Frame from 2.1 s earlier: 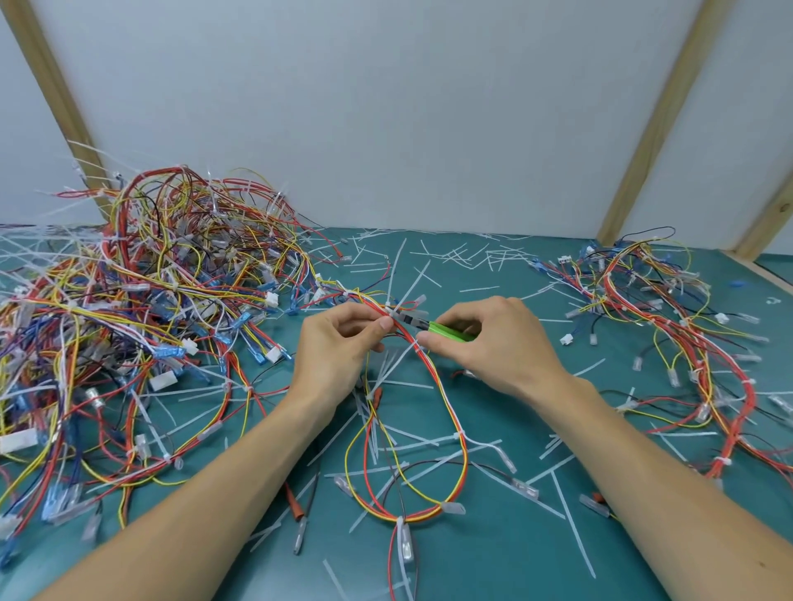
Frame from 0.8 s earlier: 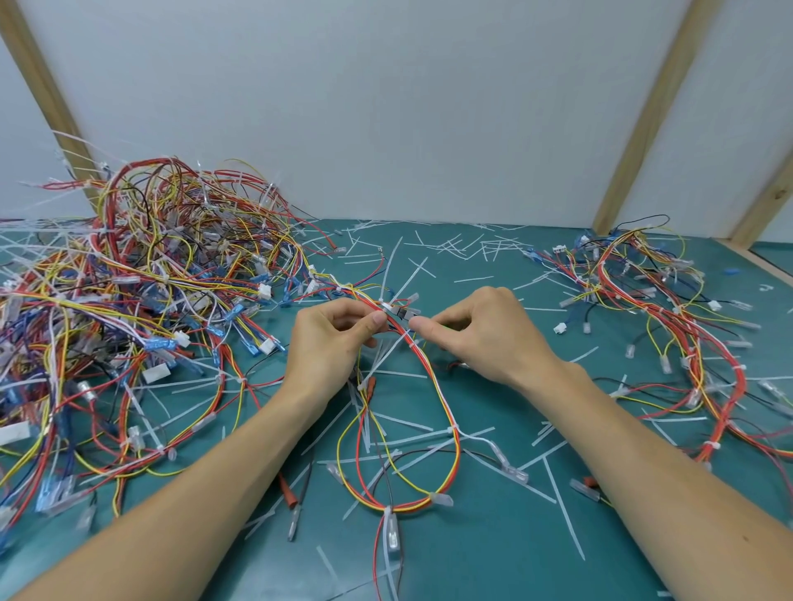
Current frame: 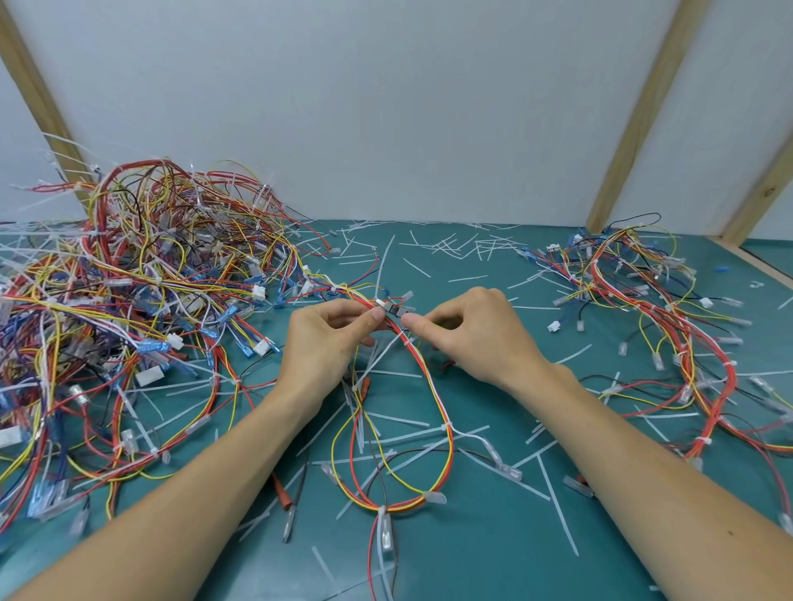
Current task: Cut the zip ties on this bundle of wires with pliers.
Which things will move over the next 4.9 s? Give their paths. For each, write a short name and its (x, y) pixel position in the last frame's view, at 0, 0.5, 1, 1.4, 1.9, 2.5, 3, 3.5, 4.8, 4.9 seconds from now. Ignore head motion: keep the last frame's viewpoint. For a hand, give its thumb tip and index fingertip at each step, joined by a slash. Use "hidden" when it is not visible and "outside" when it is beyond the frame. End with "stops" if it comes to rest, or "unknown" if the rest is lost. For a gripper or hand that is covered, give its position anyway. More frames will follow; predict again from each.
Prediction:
green-handled cutting pliers: (403, 312) (434, 298) (438, 295) (422, 306) (426, 304) (427, 309) (424, 316) stops
red and yellow wire harness: (409, 348) (402, 338) (410, 332) (410, 342) (399, 334) (405, 337) (407, 340) stops
left hand: (381, 310)/(381, 316) (350, 287)/(352, 301) (369, 293)/(364, 293) (381, 293)/(388, 311) (351, 285)/(356, 294) (362, 289)/(367, 298) (362, 290)/(369, 302) (365, 295)/(370, 306) stops
right hand: (405, 311)/(417, 338) (405, 293)/(424, 322) (406, 325)/(425, 309) (397, 321)/(414, 309) (403, 307)/(421, 312) (403, 315)/(423, 309) (401, 322)/(424, 319) (403, 325)/(426, 327) stops

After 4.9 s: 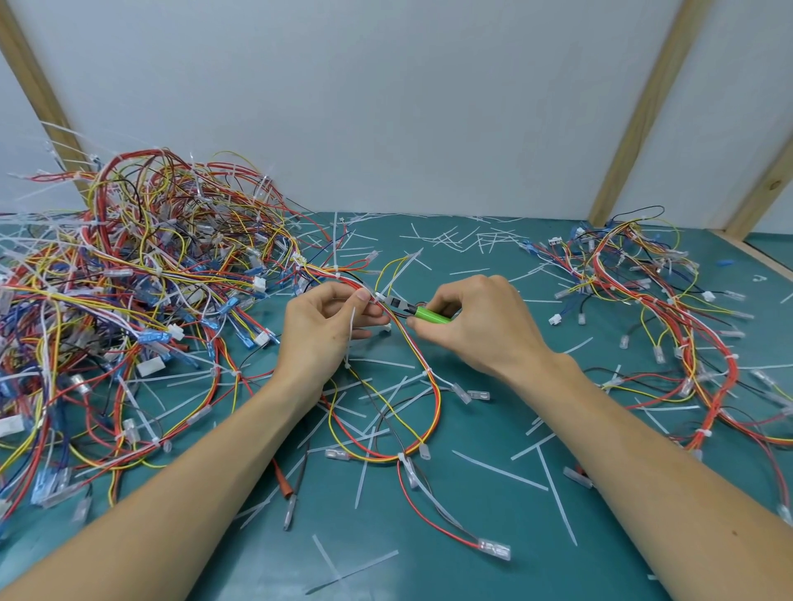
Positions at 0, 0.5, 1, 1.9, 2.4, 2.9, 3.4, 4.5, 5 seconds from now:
green-handled cutting pliers: (425, 313) (424, 314) (424, 313) (431, 311) (443, 297) (432, 293) (410, 309) (420, 284) (432, 298)
red and yellow wire harness: (409, 337) (408, 337) (408, 338) (400, 328) (410, 314) (398, 314) (375, 313) (385, 311) (385, 308)
left hand: (365, 289)/(370, 301) (365, 289)/(371, 301) (365, 290)/(371, 300) (328, 267)/(338, 278) (403, 309)/(413, 294) (392, 304)/(385, 311) (378, 314)/(373, 319) (368, 293)/(364, 296) (364, 289)/(361, 291)
right hand: (408, 315)/(425, 317) (408, 316)/(425, 318) (409, 316)/(424, 318) (400, 338)/(417, 330) (404, 325)/(417, 316) (393, 326)/(414, 304) (371, 328)/(399, 308) (426, 293)/(432, 308) (414, 304)/(427, 300)

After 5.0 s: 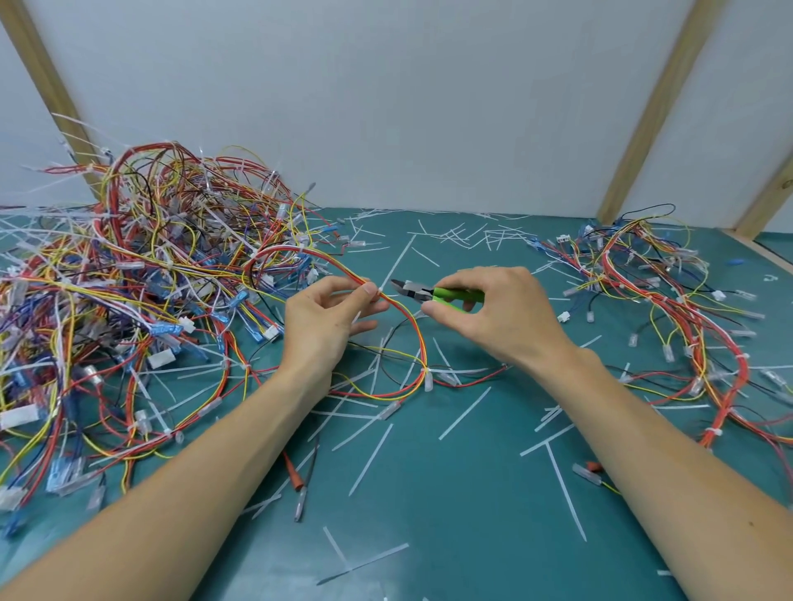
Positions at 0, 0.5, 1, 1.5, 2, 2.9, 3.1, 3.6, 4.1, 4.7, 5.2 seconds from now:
green-handled cutting pliers: (441, 294) (440, 293) (439, 295) (436, 295) (431, 304) (437, 282) (455, 287) (457, 294) (469, 278) (460, 279) (472, 252)
red and yellow wire harness: (394, 304) (393, 301) (394, 300) (396, 298) (397, 300) (397, 298) (393, 297) (401, 292) (407, 267) (402, 267) (358, 269)
left hand: (373, 284)/(370, 286) (374, 287)/(368, 284) (374, 287)/(368, 284) (380, 290)/(378, 288) (380, 285)/(376, 288) (380, 282)/(376, 285) (375, 280)/(368, 282) (380, 274)/(374, 276) (421, 367)/(438, 342) (429, 341)/(430, 348) (387, 295)/(382, 296)
right hand: (423, 300)/(436, 296) (423, 299)/(436, 294) (421, 302)/(434, 293) (418, 300)/(430, 295) (418, 301)/(425, 308) (432, 273)/(436, 306) (444, 260)/(441, 291) (422, 324)/(433, 303) (430, 298)/(446, 280) (426, 300)/(440, 281) (452, 243)/(458, 253)

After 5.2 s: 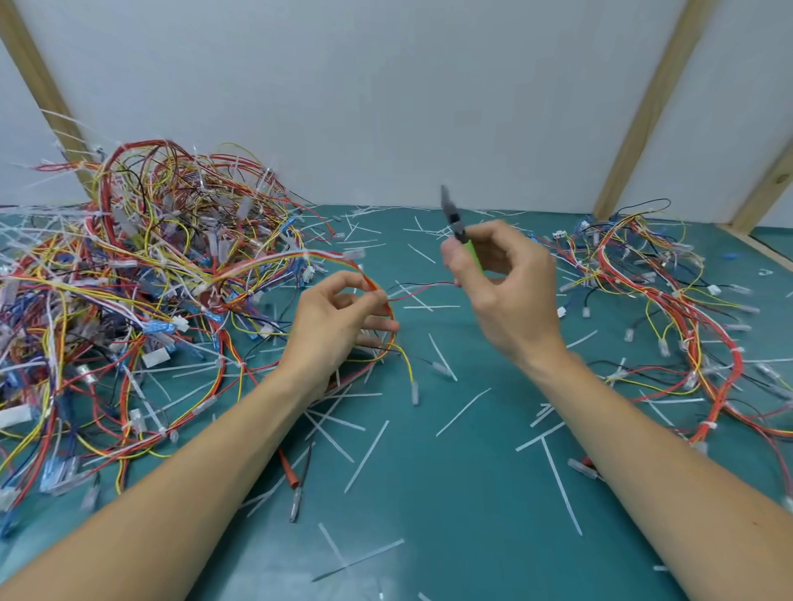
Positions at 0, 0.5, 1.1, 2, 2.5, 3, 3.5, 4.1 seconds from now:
green-handled cutting pliers: (467, 248) (440, 289) (453, 282) (437, 295) (435, 298) (432, 302) stops
red and yellow wire harness: (353, 266) (335, 272) (350, 269) (334, 269) (336, 271) stops
left hand: (382, 292)/(377, 293) (359, 276)/(367, 290) (389, 287)/(400, 296) (358, 274)/(361, 274) (360, 278)/(364, 275) (366, 281)/(370, 279) stops
right hand: (447, 239)/(453, 249) (419, 289)/(430, 291) (425, 274)/(434, 286) (411, 306)/(440, 293) (410, 310)/(436, 294) (408, 312)/(436, 299) (414, 314)/(439, 311) (414, 311)/(439, 311)

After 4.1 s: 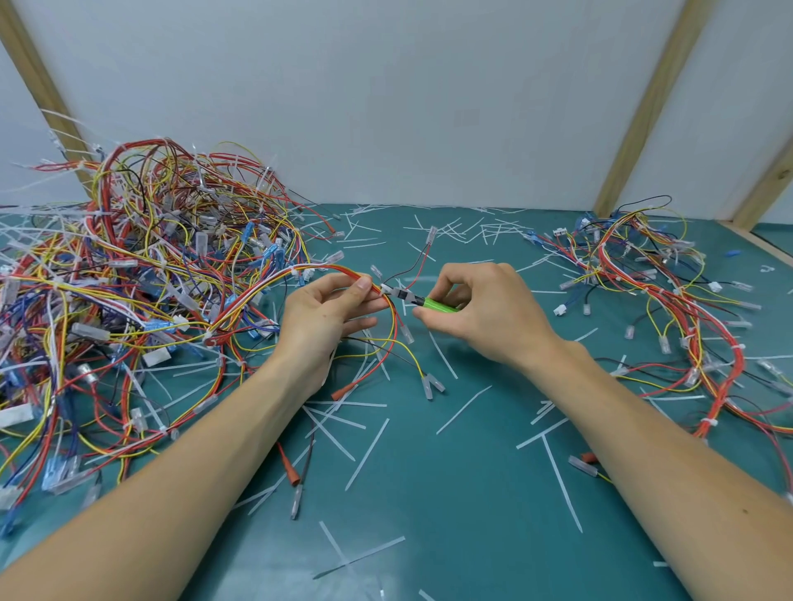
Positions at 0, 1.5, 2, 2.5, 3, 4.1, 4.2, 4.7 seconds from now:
green-handled cutting pliers: (431, 304) (476, 306) (479, 248) (477, 257) (515, 243) (505, 245) (525, 243) (521, 269)
red and yellow wire harness: (341, 269) (380, 264) (402, 267) (410, 254) (429, 230) (462, 241) (483, 235) (496, 250)
left hand: (368, 277)/(371, 282) (331, 246)/(338, 250) (363, 258)/(382, 267) (388, 270)/(387, 260) (310, 222)/(334, 214) (389, 289)/(404, 282) (380, 278)/(395, 265) (402, 297)/(413, 296)
right hand: (414, 309)/(439, 309) (445, 306)/(449, 303) (449, 260)/(456, 254) (441, 267)/(455, 260) (475, 246)/(496, 240) (468, 248)/(485, 241) (487, 243)/(507, 237) (493, 252)/(509, 246)

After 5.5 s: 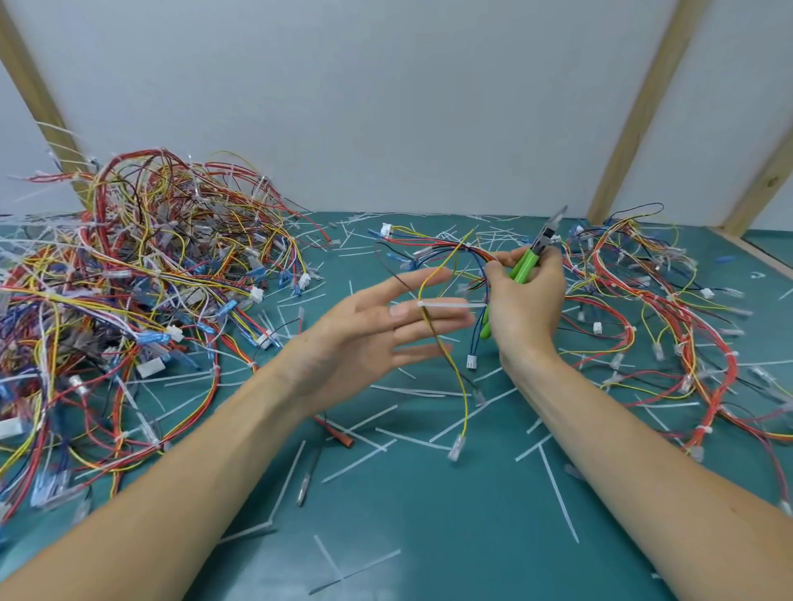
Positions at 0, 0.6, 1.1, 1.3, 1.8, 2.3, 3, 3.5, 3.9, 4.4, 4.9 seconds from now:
green-handled cutting pliers: (525, 265) (528, 256) (434, 272) (431, 287) (431, 295) (439, 283) (428, 295) (429, 297) (428, 300) (429, 306) (450, 287)
red and yellow wire harness: (483, 258) (482, 250) (525, 273) (505, 270) (494, 270) (520, 275) (547, 283) (546, 282) (545, 282) stops
left hand: (421, 312)/(449, 280) (363, 262)/(365, 241) (383, 295)/(406, 285) (383, 291)/(393, 292) (383, 287)/(384, 301) (367, 286)/(374, 311) (363, 285)/(375, 306) (365, 286)/(375, 307) (365, 286)/(375, 308) (364, 287)/(375, 310) (357, 283)/(374, 304)
right hand: (493, 263)/(511, 258) (501, 263)/(508, 256) (400, 271)/(397, 236) (394, 291)/(396, 272) (394, 295)/(402, 302) (406, 293)/(410, 264) (409, 313)/(425, 281) (408, 314)/(425, 287) (410, 314)/(423, 289) (410, 315)/(422, 299) (418, 290)/(435, 293)

